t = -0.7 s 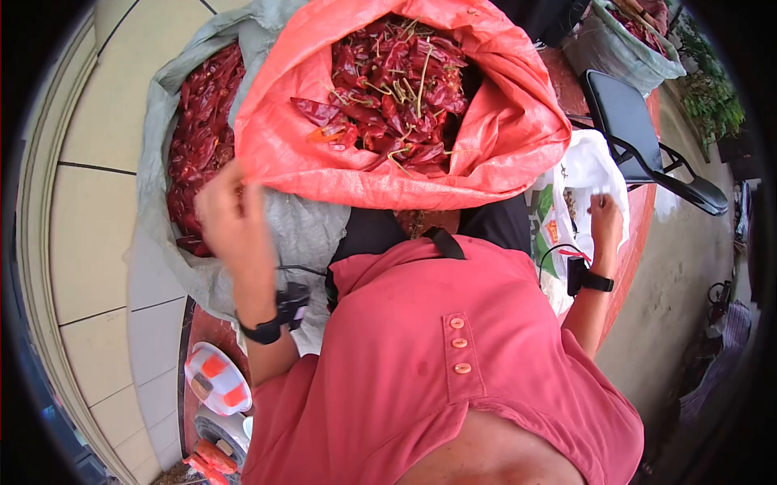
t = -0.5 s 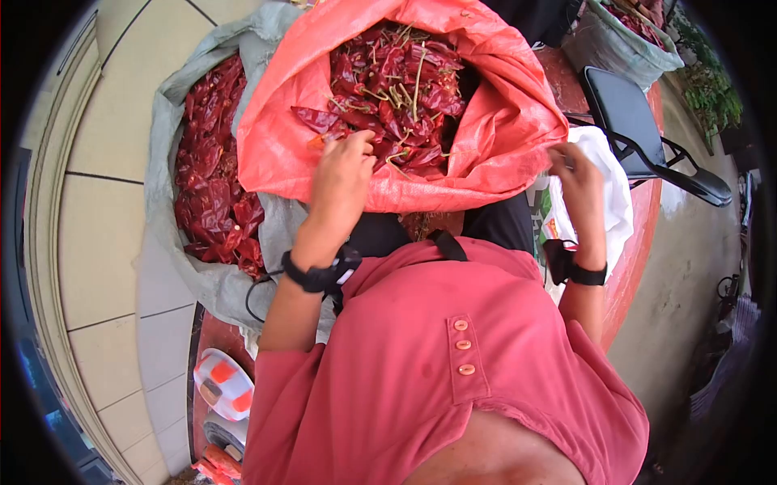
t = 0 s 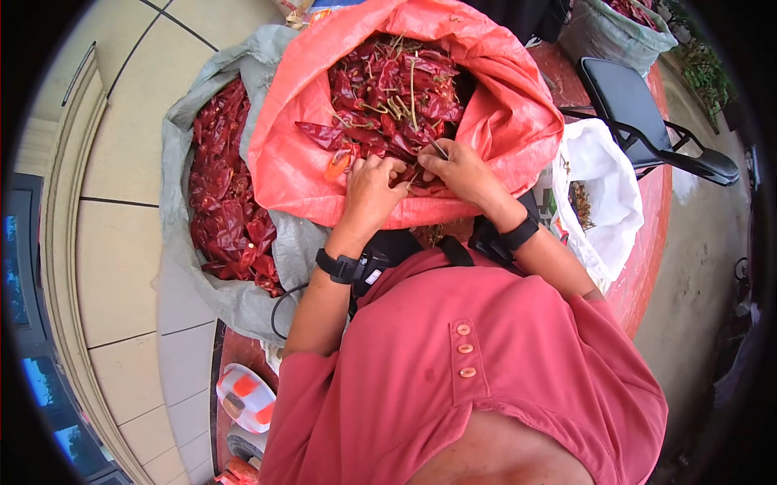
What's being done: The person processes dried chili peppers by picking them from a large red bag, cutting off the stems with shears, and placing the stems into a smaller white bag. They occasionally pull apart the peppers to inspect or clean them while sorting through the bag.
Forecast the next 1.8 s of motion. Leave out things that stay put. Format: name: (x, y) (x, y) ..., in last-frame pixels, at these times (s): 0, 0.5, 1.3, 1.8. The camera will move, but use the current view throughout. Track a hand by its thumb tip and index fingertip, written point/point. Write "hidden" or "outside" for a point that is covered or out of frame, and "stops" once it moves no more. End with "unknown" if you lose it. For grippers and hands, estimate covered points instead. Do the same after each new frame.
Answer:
dried red chili pepper: (404, 173) (398, 168) (401, 191) (395, 187)
left hand: (403, 183)/(398, 168) (400, 175)/(391, 164) (414, 181)/(420, 189) (401, 178)/(414, 172)
right hand: (422, 157)/(422, 163) (410, 153)/(408, 151) (410, 159)/(417, 166) (408, 165)/(410, 164)

